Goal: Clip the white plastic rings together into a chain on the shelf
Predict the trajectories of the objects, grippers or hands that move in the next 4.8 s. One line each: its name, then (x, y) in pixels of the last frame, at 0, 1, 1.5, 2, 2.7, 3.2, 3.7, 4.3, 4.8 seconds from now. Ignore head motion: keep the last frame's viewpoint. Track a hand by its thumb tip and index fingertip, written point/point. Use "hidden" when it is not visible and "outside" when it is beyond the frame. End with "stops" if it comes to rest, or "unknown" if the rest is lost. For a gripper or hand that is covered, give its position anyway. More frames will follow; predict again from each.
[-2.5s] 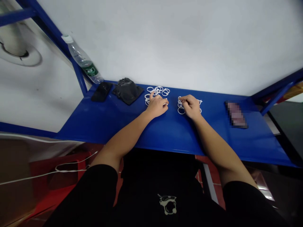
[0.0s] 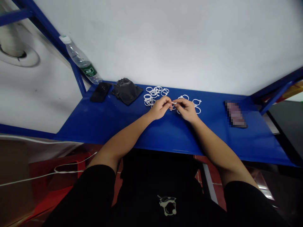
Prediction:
left hand: (169, 103)/(170, 104) (166, 105)/(163, 99) (163, 103)/(160, 99) (159, 94)/(163, 93) (169, 101)/(168, 102) (168, 101)/(167, 104) (168, 102)/(168, 104) stops
right hand: (175, 104)/(172, 103) (178, 100)/(174, 98) (162, 96)/(162, 89) (166, 94)/(165, 89) (172, 99)/(173, 97) (178, 98)/(177, 94) (179, 97)/(177, 96) (185, 100)/(180, 95) (172, 103)/(169, 101)

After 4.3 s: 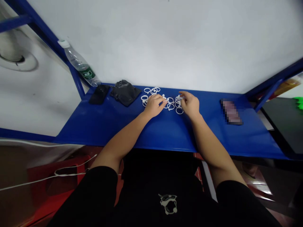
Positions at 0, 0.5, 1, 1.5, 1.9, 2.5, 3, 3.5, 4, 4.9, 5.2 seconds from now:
left hand: (166, 101)/(166, 103) (167, 102)/(168, 103) (170, 107)/(170, 107) (165, 101)/(169, 103) (166, 103)/(169, 104) (168, 104)/(169, 105) (170, 105)/(171, 105) (167, 101)/(169, 101) (167, 100)/(168, 100) (162, 102)/(157, 94) (158, 101)/(154, 97)
right hand: (183, 100)/(178, 95) (170, 103)/(167, 101) (174, 105)/(170, 107) (177, 101)/(173, 99) (171, 104)/(168, 101) (173, 104)/(168, 104) (175, 105)/(171, 106) (177, 102)/(172, 102) (171, 103)/(168, 100) (170, 106)/(166, 103) (165, 110)/(164, 105)

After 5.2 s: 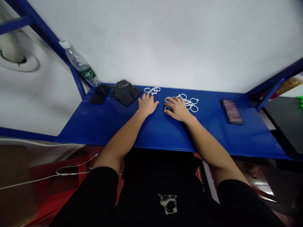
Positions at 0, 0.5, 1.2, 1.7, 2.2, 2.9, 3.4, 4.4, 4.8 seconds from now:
left hand: (158, 101)/(154, 97) (154, 98)/(159, 93) (165, 104)/(168, 96) (165, 99)/(164, 100) (163, 95)/(162, 99) (159, 98)/(162, 97) (159, 99)/(164, 100) (167, 102)/(168, 97) (164, 99)/(169, 93)
right hand: (165, 110)/(164, 104) (171, 105)/(169, 102) (168, 105)/(165, 102) (173, 102)/(170, 100) (174, 100)/(168, 99) (181, 100)/(173, 102) (182, 100)/(177, 94) (169, 104)/(169, 105) (173, 101)/(172, 102)

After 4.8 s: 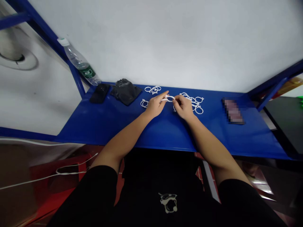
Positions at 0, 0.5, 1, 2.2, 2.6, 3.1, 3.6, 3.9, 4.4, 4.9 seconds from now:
white plastic ring: (168, 98) (166, 103) (167, 111) hidden hidden hidden hidden hidden hidden hidden
left hand: (164, 99)/(169, 92) (167, 98)/(169, 97) (157, 100)/(160, 97) (161, 105)/(165, 106) (163, 106)/(167, 107) (165, 106)/(167, 110) (166, 106)/(171, 101) (148, 98)/(148, 95) (158, 103)/(161, 102) (164, 101)/(166, 95)
right hand: (173, 101)/(172, 101) (176, 98)/(173, 97) (168, 108)/(166, 108) (173, 101)/(169, 99) (173, 102)/(167, 101) (175, 104)/(168, 104) (176, 101)/(170, 98) (171, 102)/(167, 101) (168, 105)/(165, 102) (171, 103)/(166, 101)

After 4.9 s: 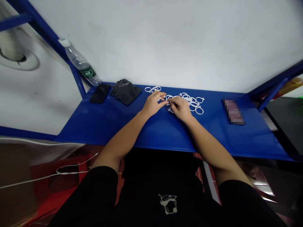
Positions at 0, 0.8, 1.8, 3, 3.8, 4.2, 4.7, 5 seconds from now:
white plastic ring: hidden hidden hidden (169, 103) (168, 112) stops
left hand: (165, 101)/(166, 95) (160, 101)/(164, 98) (161, 103)/(166, 102) (164, 103)/(171, 104) (158, 97)/(162, 91) (155, 98)/(156, 97) (153, 106)/(150, 105) (152, 103)/(149, 104)

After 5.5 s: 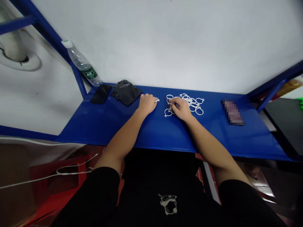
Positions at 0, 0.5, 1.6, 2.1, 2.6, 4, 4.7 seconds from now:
white plastic ring: hidden (173, 101) (176, 102) (173, 100) (182, 95) hidden hidden
left hand: (156, 102)/(156, 104) (170, 103)/(171, 104) (171, 105)/(171, 99) (167, 101)/(170, 95) (165, 98)/(167, 94) (163, 102)/(163, 102) (163, 101)/(168, 101)
right hand: (171, 104)/(168, 103) (176, 98)/(170, 96) (174, 101)/(171, 99) (176, 99)/(172, 97) (178, 94)/(179, 87) (175, 105)/(170, 104) (174, 105)/(169, 104)

